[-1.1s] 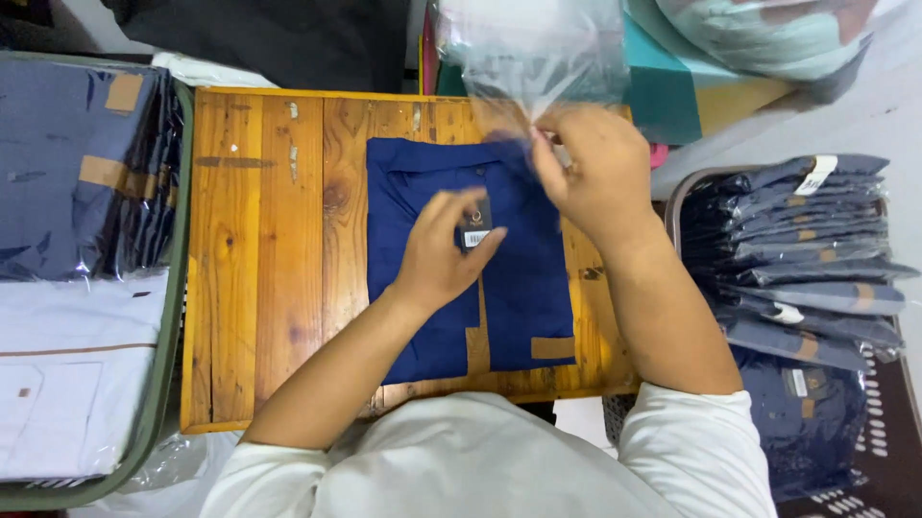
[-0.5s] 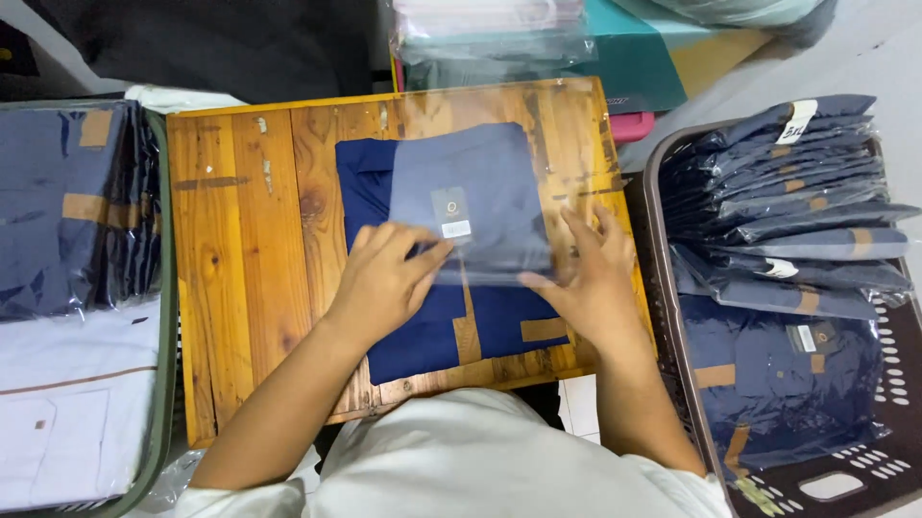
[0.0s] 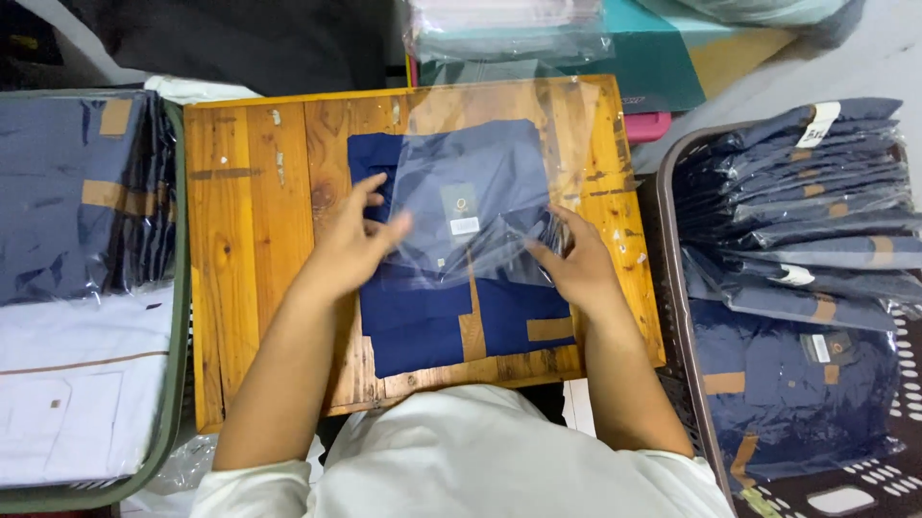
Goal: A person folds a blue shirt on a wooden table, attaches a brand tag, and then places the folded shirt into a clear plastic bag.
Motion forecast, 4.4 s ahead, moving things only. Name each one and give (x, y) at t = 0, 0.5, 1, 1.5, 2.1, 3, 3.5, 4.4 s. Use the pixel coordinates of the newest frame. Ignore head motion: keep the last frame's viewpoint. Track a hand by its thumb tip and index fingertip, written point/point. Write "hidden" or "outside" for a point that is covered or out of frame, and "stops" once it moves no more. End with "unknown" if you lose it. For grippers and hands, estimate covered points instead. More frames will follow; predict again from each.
clear plastic bag: (487, 173) (494, 145) (442, 71) (441, 59) (441, 52) (436, 44) (446, 54) (502, 73)
left hand: (408, 224)/(382, 180) (398, 149)/(407, 106) (370, 102)/(360, 67) (402, 154)/(408, 131) (365, 132)/(372, 122) (350, 103)/(352, 100) (370, 108)/(378, 99) (411, 130)/(422, 103)
right hand: (528, 246)/(550, 206) (546, 168)/(573, 103) (515, 113)/(510, 80) (506, 111)/(529, 68) (531, 117)/(538, 111) (538, 113)/(528, 111) (469, 184)/(482, 146) (425, 182)/(460, 145)

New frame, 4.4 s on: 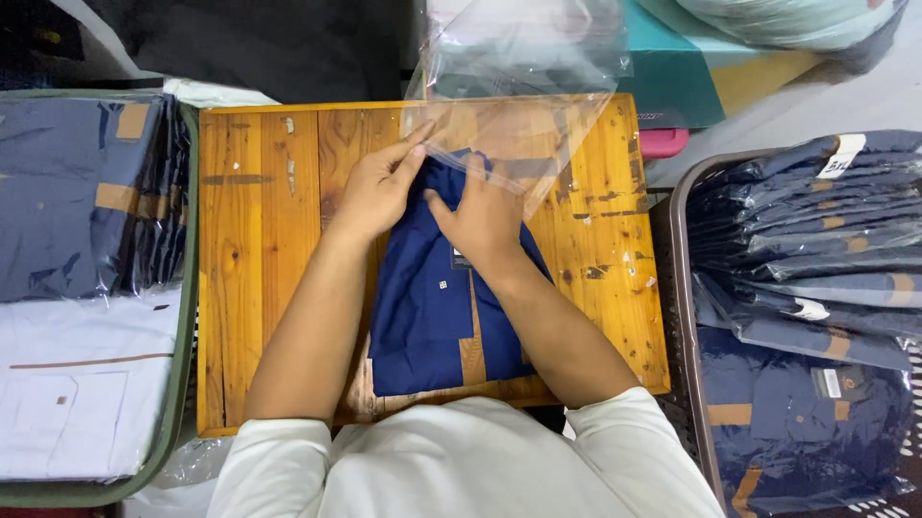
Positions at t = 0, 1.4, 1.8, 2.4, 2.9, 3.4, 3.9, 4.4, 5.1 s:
folded navy blue shirt with tag: (458, 276) (442, 281) (452, 280) (464, 277) (450, 277) (442, 277) (446, 281) (454, 275) (460, 247)
clear plastic bag: (516, 94) (448, 90) (444, 101) (438, 109) (431, 99) (427, 94) (454, 106) (439, 106) (452, 104)
left hand: (421, 147)/(434, 121) (354, 145)/(370, 141) (354, 147)/(375, 147) (349, 154)/(357, 143) (332, 147)/(350, 151) (344, 152)/(359, 147) (383, 170)/(400, 170) (363, 158)/(369, 136) (388, 167)/(397, 149)
right hand: (434, 196)/(470, 161) (431, 191)/(459, 144) (354, 281)/(356, 231) (385, 259)/(356, 213) (473, 196)/(503, 177) (479, 193)/(526, 157) (389, 232)/(421, 214) (425, 207)/(438, 216) (444, 177)/(457, 150)

